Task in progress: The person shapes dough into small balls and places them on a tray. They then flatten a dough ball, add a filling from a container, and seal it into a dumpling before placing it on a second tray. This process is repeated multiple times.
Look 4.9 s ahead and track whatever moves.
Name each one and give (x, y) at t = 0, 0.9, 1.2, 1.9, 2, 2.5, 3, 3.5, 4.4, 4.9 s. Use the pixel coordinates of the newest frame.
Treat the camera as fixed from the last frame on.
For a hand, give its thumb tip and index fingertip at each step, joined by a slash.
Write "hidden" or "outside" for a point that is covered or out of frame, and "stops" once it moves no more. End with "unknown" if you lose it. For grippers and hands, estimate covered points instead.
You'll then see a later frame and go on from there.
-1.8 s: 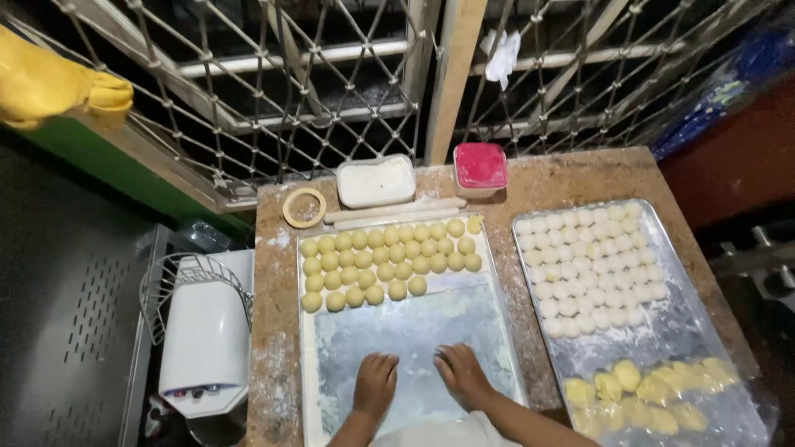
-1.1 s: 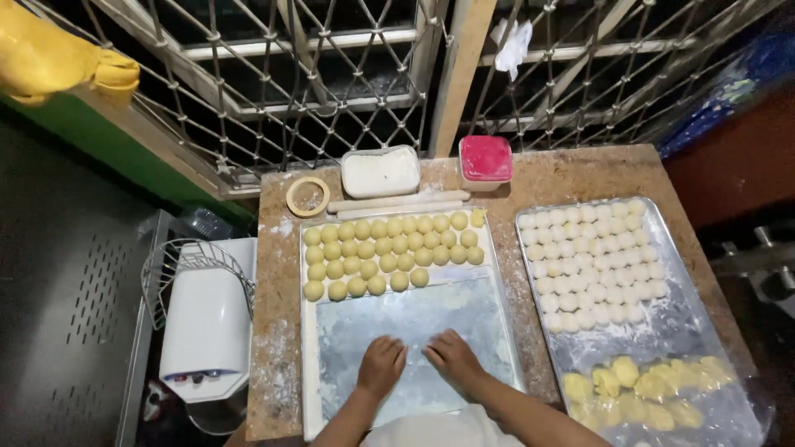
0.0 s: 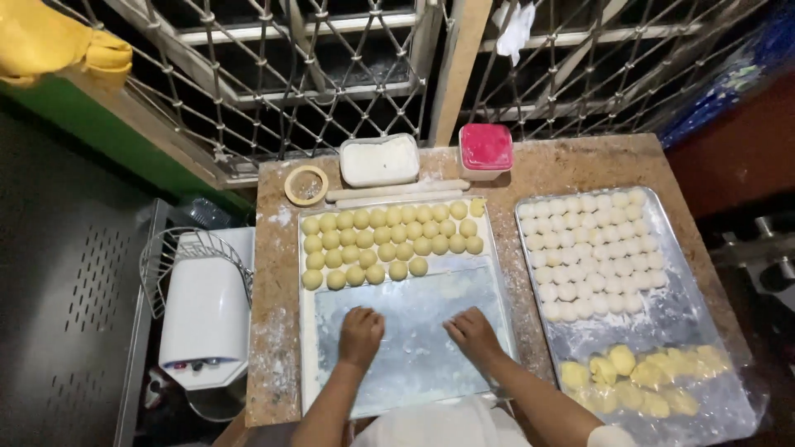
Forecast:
small yellow dough ball: hidden hidden hidden (439, 314) (438, 320) (419, 334) (407, 320) (404, 322) (403, 317) (395, 320)
left hand: (381, 316)/(379, 317) (356, 333)/(350, 325) (365, 335)/(361, 328) (441, 330)/(436, 306) (441, 336)/(438, 312) (405, 312)/(420, 283) (390, 288)/(408, 275) (381, 286)/(401, 272) (375, 275)/(400, 263) (369, 280)/(391, 267)
right hand: (444, 323)/(452, 326) (421, 320)/(429, 322) (424, 327)/(428, 324) (451, 313)/(449, 302) (445, 327)/(447, 311) (429, 332)/(429, 324) (410, 330)/(413, 317) (410, 327)/(415, 308) (408, 332)/(412, 313) (409, 329)/(404, 322)

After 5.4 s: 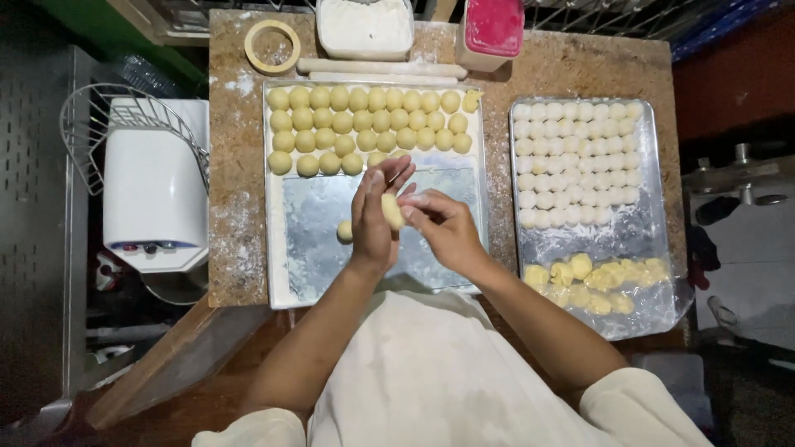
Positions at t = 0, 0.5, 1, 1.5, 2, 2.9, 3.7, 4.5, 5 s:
small yellow dough ball: (391, 211) (395, 228) (409, 224) (409, 219) (417, 227) (400, 225) (398, 224) (414, 220) (412, 207)
left hand: (377, 173)/(396, 162) (380, 192)/(400, 170) (453, 229)/(430, 190) (440, 216)/(424, 190) (455, 244)/(437, 204) (425, 214)/(415, 189) (428, 212)/(420, 207) (447, 222)/(429, 195) (394, 186)/(415, 181)
right hand: (403, 208)/(402, 200) (403, 227)/(402, 217) (421, 221)/(421, 209) (431, 210)/(422, 210) (425, 207)/(423, 198) (421, 223)/(429, 219) (422, 221)/(417, 221) (437, 215)/(434, 206) (431, 212)/(426, 201)

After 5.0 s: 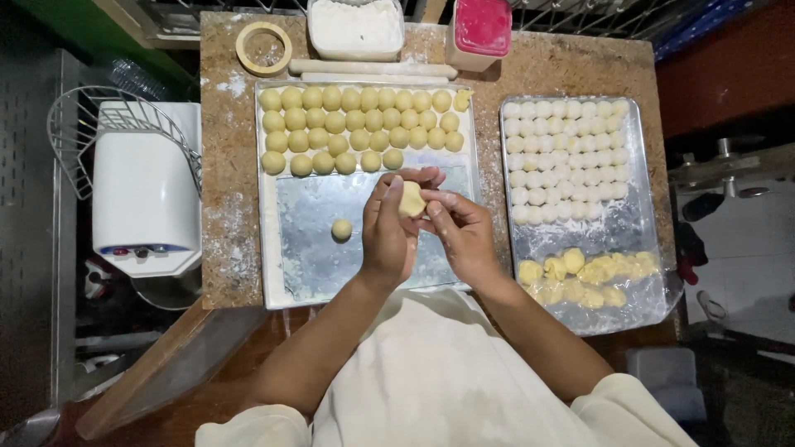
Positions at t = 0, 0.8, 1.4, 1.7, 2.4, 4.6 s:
small yellow dough ball: (411, 200) (411, 220) (459, 256) (441, 258) (362, 238) (410, 202)
left hand: (394, 177)/(414, 173) (436, 207)/(430, 203) (467, 235)/(471, 228) (453, 234)/(461, 235) (383, 225)/(384, 224) (420, 186)/(420, 182)
right hand: (430, 204)/(425, 194) (428, 228)/(431, 212) (489, 255)/(489, 248) (464, 255)/(463, 247) (566, 171)/(550, 187) (319, 253)/(335, 278)

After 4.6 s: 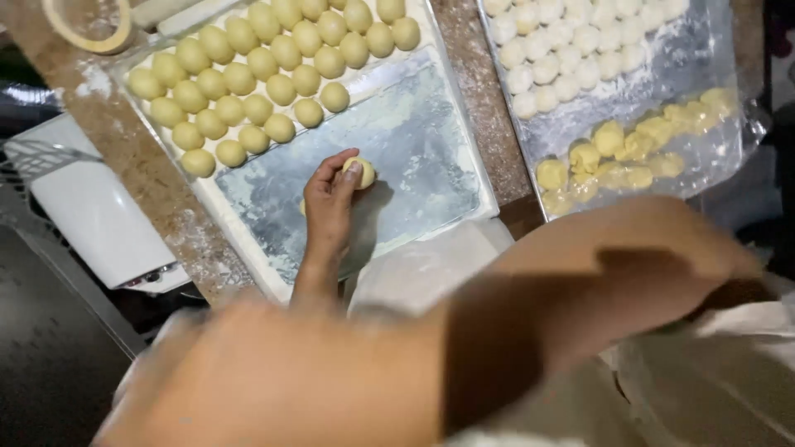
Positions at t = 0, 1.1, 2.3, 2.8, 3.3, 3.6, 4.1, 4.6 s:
small yellow dough ball: (359, 173) outside hidden (677, 47) (650, 55) stops
small yellow dough ball: (304, 206) (304, 206) (304, 206) (304, 206) (304, 206) (316, 218) (319, 202) (360, 214)
left hand: (355, 165)/(357, 153) (273, 220)/(243, 209) (303, 214)/(268, 212) (305, 215)/(280, 205) (338, 227)/(300, 202) (336, 225)/(313, 204) (303, 208)/(331, 192) (339, 207)/(377, 197)
right hand: outside/(244, 441) outside outside (670, 47)/(688, 31) (664, 97)/(679, 72) (652, 87)/(670, 66) (480, 131)/(480, 108) (387, 238)/(375, 205)

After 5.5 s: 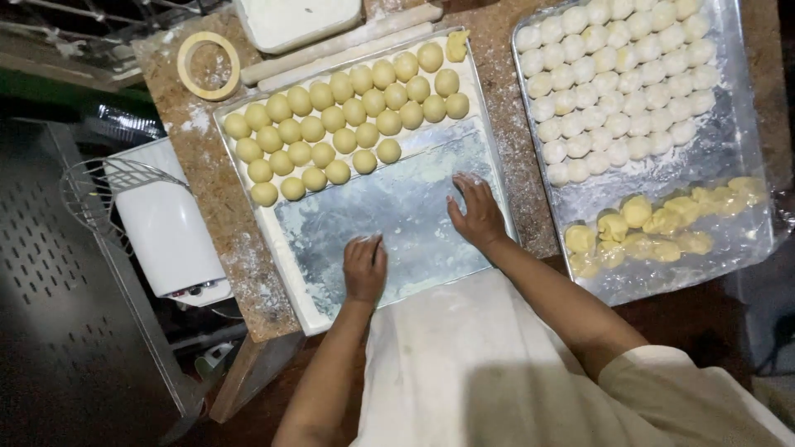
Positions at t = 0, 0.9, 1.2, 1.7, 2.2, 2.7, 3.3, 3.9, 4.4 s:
small yellow dough ball: hidden hidden (351, 241) (351, 241) (351, 241) (373, 237) (396, 282) (391, 287) (400, 265)
left hand: (381, 243)/(382, 235) (378, 213)/(374, 216) (389, 249)/(329, 224) (462, 212)/(420, 164) (269, 185)/(274, 191) (376, 235)/(370, 219) (381, 246)/(407, 227) (376, 240)/(404, 229) (375, 236)/(396, 227)
right hand: (450, 198)/(453, 179) (450, 189)/(452, 173) (448, 191)/(454, 171) (439, 154)/(419, 133) (431, 193)/(429, 138) (443, 243)/(435, 223) (397, 294)/(396, 287) (397, 292)/(394, 286) (403, 259)/(399, 250)

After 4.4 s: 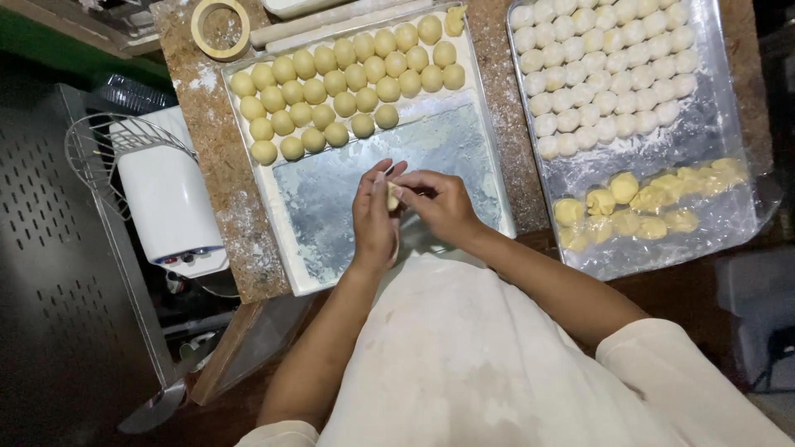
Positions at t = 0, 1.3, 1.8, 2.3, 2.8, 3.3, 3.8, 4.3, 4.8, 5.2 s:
small yellow dough ball: (393, 195) (349, 170) (368, 92) (342, 15) outside outside outside (571, 175) (715, 95) (707, 92)
left hand: (371, 174)/(391, 169) (341, 182)/(338, 168) (376, 110)/(365, 92) outside outside outside outside (563, 202)/(546, 141) (461, 145)/(414, 120) (579, 172)/(565, 137)
right hand: (395, 190)/(392, 181) (356, 169)/(352, 171) (394, 82)/(399, 82) (472, 83)/(487, 66) (460, 68)/(474, 51) (478, 90)/(492, 74) (517, 117)/(534, 100) (579, 162)/(564, 156) (706, 93)/(713, 93) (711, 96)/(717, 86)

